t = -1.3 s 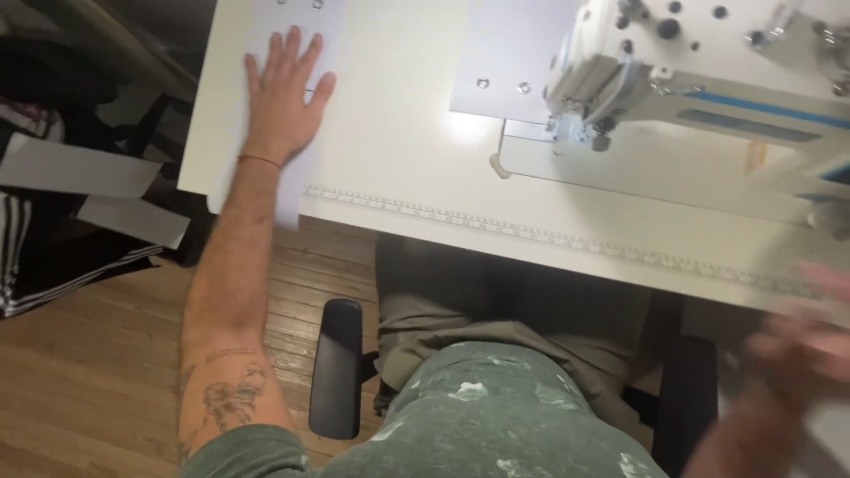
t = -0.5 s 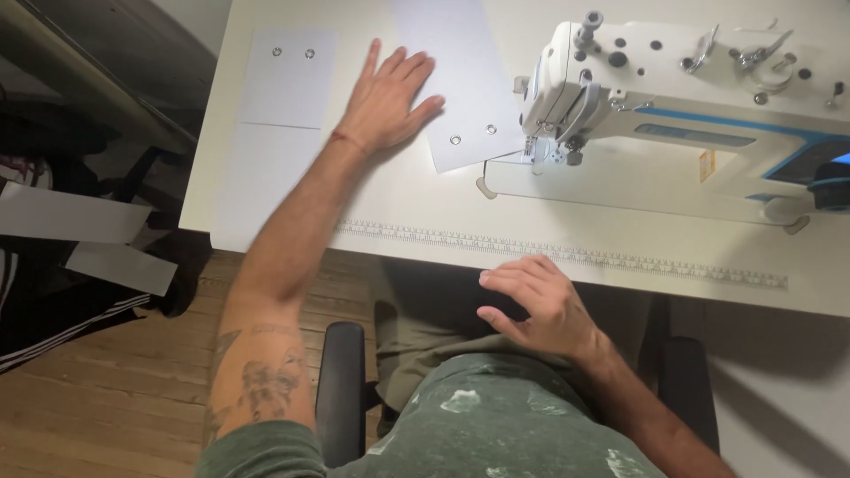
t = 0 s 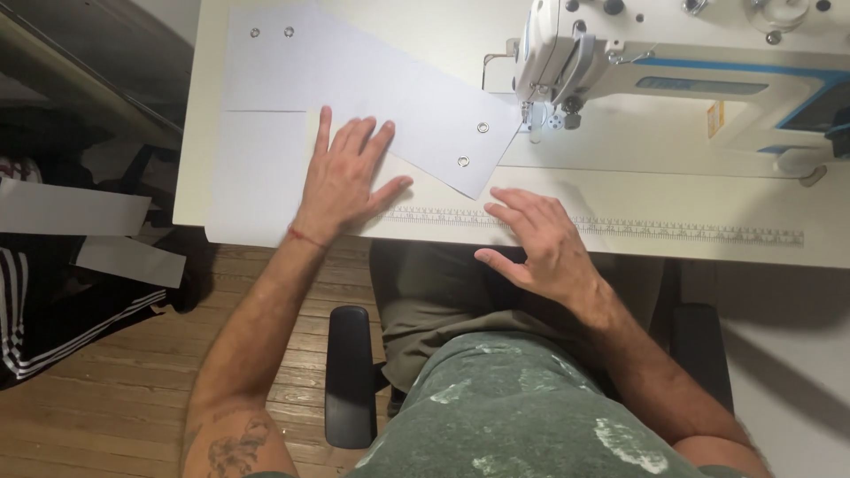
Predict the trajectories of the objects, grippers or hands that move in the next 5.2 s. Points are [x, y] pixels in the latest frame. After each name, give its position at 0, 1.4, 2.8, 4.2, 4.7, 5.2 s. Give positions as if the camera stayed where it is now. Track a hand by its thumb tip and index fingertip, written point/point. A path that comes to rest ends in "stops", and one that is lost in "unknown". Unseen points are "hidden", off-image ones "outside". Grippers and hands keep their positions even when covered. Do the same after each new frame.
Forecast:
white fabric strip with two eyelets: [392, 100] [401, 147] [404, 146] stops
left hand: [411, 177]/[391, 126] [420, 241]/[407, 183] [420, 246]/[410, 187] [417, 169]/[416, 128] [419, 167]/[418, 125] [422, 181]/[416, 124]
right hand: [478, 254]/[485, 208] [481, 247]/[500, 193] [482, 248]/[502, 194] [707, 192]/[761, 167] [716, 192]/[758, 171] [788, 185]/outside

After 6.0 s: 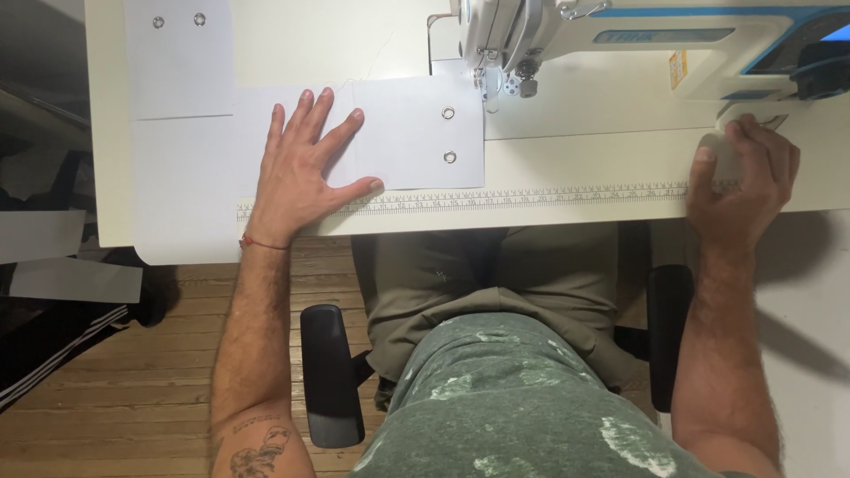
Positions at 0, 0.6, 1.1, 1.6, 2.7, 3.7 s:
white fabric strip with two eyelets: [356, 135] [357, 134] [353, 127] [351, 116] [354, 83] [357, 58]
left hand: [379, 184]/[362, 111] [379, 181]/[361, 107] [376, 174]/[359, 102] [376, 164]/[358, 91] [376, 129]/[356, 56] [376, 100]/[356, 30]
right hand: [711, 148]/[728, 128] [699, 158]/[773, 118] [441, 238]/[460, 173] [433, 236]/[462, 166] [451, 217]/[485, 140] [702, 139]/[738, 114]

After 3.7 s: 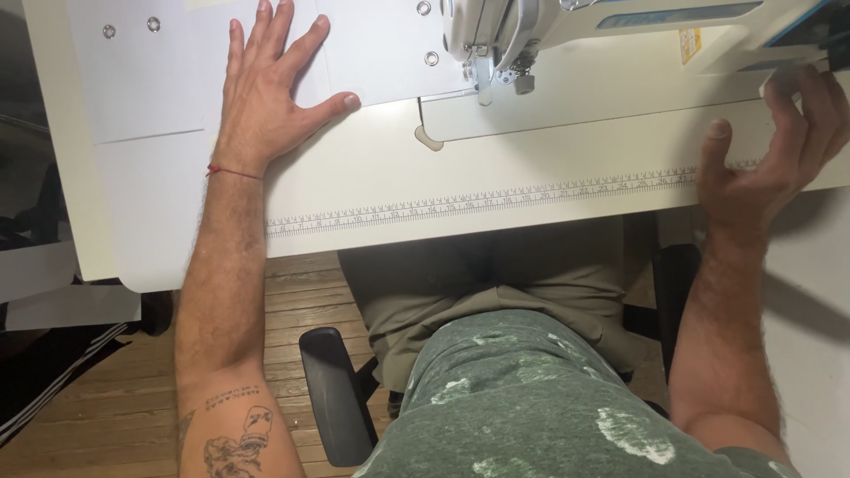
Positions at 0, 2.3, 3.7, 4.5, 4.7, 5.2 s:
white fabric strip with two eyelets: [329, 50] [311, 38] [324, 29] [311, 37] [304, 38] [286, 57]
white fabric strip with two eyelets: [155, 146] [155, 146] [155, 146] [155, 146] [155, 146] [108, 161]
left hand: [355, 97]/[324, 18] [352, 85]/[318, 5] [351, 76]/outside [285, 82]/[267, 37] [264, 100]/[230, 53] [152, 182]/[95, 167]

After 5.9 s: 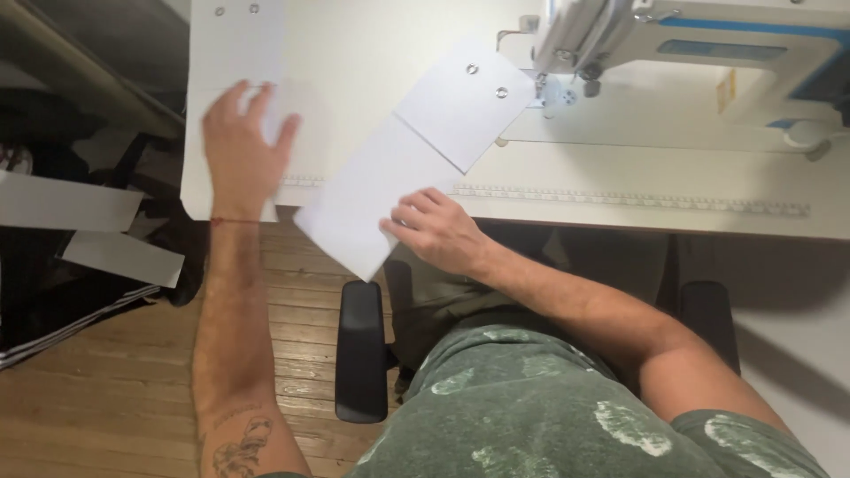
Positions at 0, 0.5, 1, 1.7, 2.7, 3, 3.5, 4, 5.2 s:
white fabric strip with two eyelets: [418, 157] [495, 210] [497, 207] [495, 206] [489, 201] [491, 196] [492, 183] [496, 170] [499, 133]
left hand: [298, 115]/[273, 86] [490, 177]/[486, 120] [486, 176]/[479, 105] [483, 183]/[476, 104] [486, 183]/[475, 109] [485, 180]/[473, 106] [481, 169]/[477, 88] [481, 168]/[478, 77] [515, 180]/[515, 121]
right hand: [393, 224]/[384, 221] [522, 299]/[516, 293] [528, 306]/[521, 297] [524, 310]/[519, 304] [557, 305]/[559, 239] [517, 276]/[531, 199] [510, 256]/[535, 184] [509, 247]/[535, 173] [500, 236]/[526, 160]

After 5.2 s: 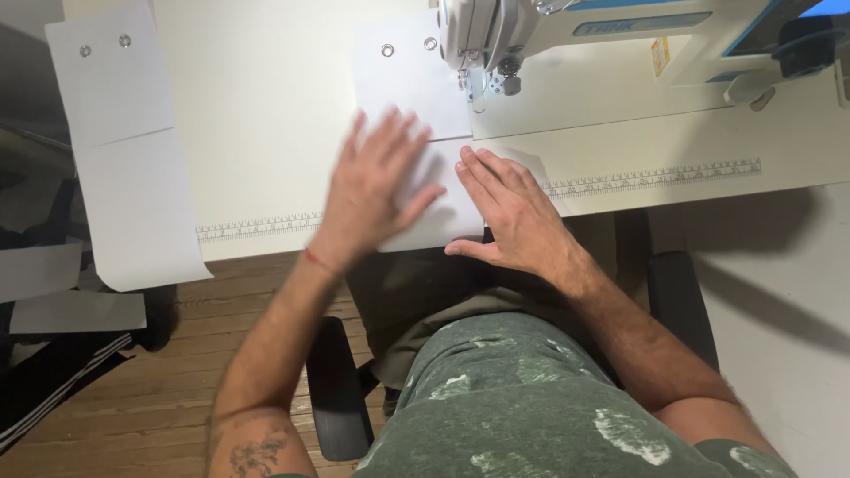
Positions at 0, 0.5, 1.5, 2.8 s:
white fabric strip with two eyelets: [422, 143] [419, 134] [416, 115] [418, 105]
left hand: [449, 192]/[436, 130] [478, 252]/[457, 179] [491, 272]/[461, 182] [489, 271]/[458, 182]
right hand: [445, 253]/[457, 168] [449, 254]/[459, 167] [579, 178]/[611, 104] [675, 128]/[703, 117]

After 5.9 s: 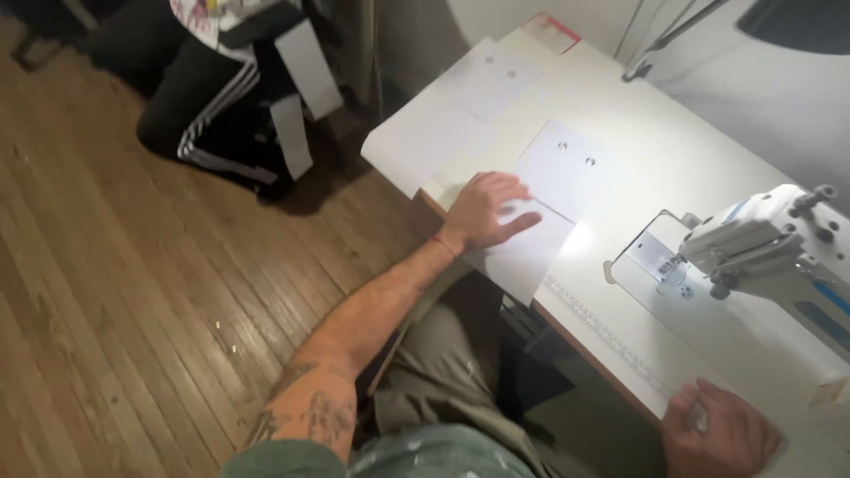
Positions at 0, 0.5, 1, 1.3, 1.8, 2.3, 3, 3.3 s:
white fabric strip with two eyelets: [538, 212] [521, 226] stops
left hand: [538, 216]/[532, 200] [461, 321]/[447, 332] [198, 471]/[227, 477] outside outside outside outside outside
right hand: [693, 385]/[698, 393] [681, 352]/[671, 361] outside [608, 461]/outside outside [218, 407]/[215, 386] outside outside

